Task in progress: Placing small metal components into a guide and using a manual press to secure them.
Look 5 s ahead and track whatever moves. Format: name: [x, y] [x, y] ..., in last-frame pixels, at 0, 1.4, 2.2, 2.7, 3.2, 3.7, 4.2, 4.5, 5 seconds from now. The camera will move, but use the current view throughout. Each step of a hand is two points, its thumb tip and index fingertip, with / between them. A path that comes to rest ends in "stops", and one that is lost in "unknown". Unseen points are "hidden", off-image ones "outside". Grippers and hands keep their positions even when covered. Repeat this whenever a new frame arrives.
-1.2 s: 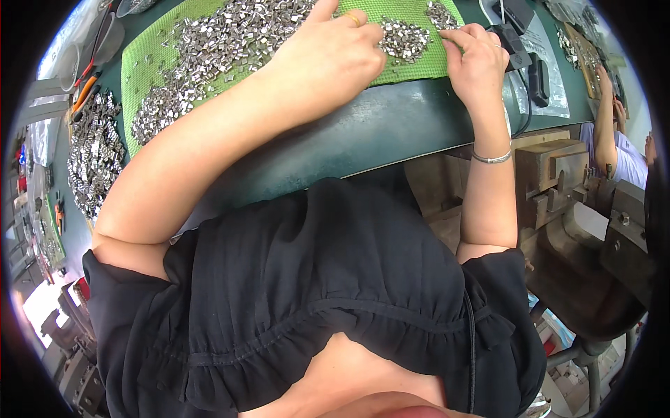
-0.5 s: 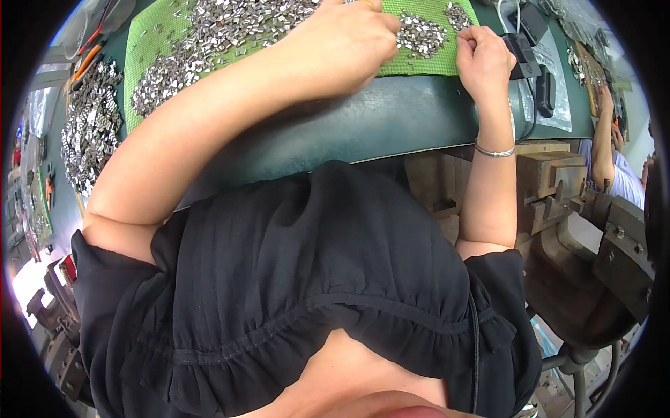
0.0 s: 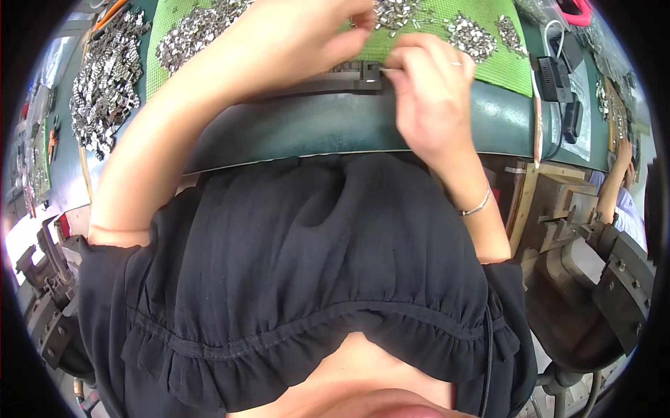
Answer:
small silver metal link: hidden hidden hidden hidden hidden hidden [302, 17] [302, 69] hidden
left hand: [356, 40]/[351, 34] [302, 61]/[317, 44] [318, 38]/[308, 38] [299, 36]/[297, 28] [299, 65]/[294, 59] [301, 80]/[302, 60] [295, 23]/[290, 17] [291, 71]/[286, 69] [298, 34]/[294, 22]
right hand: [398, 69]/[395, 64] [362, 66]/[343, 37] [363, 93]/[363, 63] [351, 72]/[353, 46] [351, 41]/[347, 34] [345, 30]/[345, 30] [336, 66]/[334, 62] [334, 80]/[326, 69] [337, 97]/[325, 63]

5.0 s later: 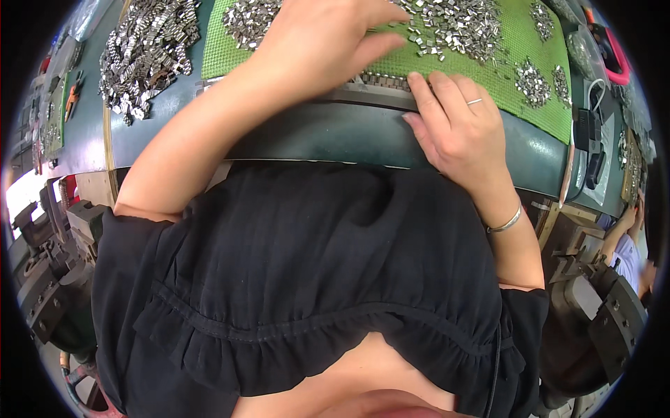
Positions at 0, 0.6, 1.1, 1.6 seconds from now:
left hand: [392, 42]/[390, 29] [393, 85]/[410, 61] [393, 96]/[410, 78] [415, 61]/[410, 56]
right hand: [413, 113]/[412, 79] [414, 108]/[418, 77] [435, 56]/[444, 58] [433, 62]/[440, 62]

